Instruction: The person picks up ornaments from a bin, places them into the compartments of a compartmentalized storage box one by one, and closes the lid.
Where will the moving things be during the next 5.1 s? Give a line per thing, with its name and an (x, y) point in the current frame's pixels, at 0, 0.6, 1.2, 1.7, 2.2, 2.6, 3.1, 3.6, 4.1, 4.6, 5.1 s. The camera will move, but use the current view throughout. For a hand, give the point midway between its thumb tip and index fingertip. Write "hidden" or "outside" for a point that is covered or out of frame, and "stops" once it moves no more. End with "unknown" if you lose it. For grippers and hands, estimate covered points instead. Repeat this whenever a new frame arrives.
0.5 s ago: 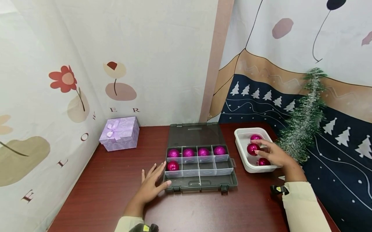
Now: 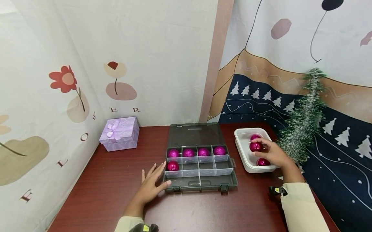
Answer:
shiny magenta ball ornament: (256, 147) (254, 145) (247, 143) (239, 144) (226, 146) (216, 148) (205, 151) (195, 156) (191, 159) (190, 161) (190, 162)
right hand: (248, 147) (247, 145) (241, 143) (234, 145) (221, 146) (211, 149) (199, 152) (190, 157) (187, 159) (185, 160) unknown

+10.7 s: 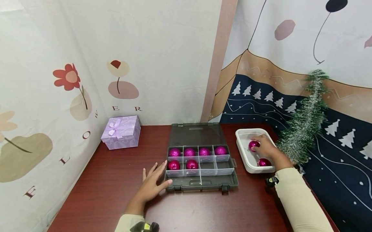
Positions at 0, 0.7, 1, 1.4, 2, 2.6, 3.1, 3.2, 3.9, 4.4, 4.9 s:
shiny magenta ball ornament: (254, 146) (255, 144) (255, 143) (257, 142) (251, 143) (241, 145) (233, 148) (230, 149) (218, 153) (212, 157) (210, 158)
right hand: (248, 144) (248, 143) (248, 142) (250, 141) (245, 143) (235, 146) (226, 149) (225, 149) (211, 154) (206, 158) (203, 160)

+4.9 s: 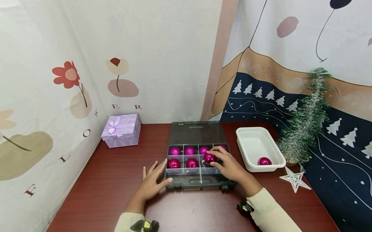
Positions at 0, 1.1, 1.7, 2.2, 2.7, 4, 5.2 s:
right hand: (203, 159) (204, 161) (205, 160) (213, 156) (227, 152) (252, 152) (256, 157)

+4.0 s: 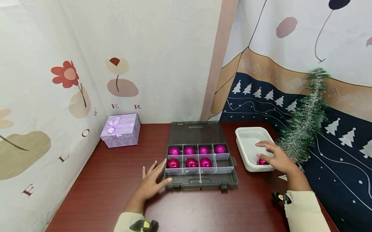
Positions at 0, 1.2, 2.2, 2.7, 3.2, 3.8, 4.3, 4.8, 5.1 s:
shiny magenta ball ornament: (263, 161) (263, 161) (257, 157) (257, 150) (258, 145) (251, 145) (243, 147) (237, 150) (233, 152)
right hand: (251, 151) (255, 157) (252, 155) (251, 149) (252, 146) (244, 146) (238, 148) (231, 151) (227, 152)

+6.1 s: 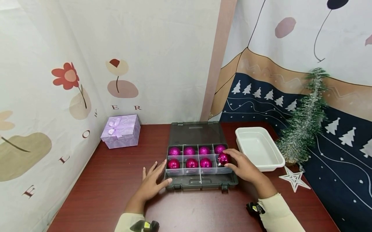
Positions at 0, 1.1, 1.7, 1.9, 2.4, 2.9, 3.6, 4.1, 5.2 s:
right hand: (219, 159) (218, 161) (218, 160) (218, 158) (219, 154) (220, 149) (218, 146) stops

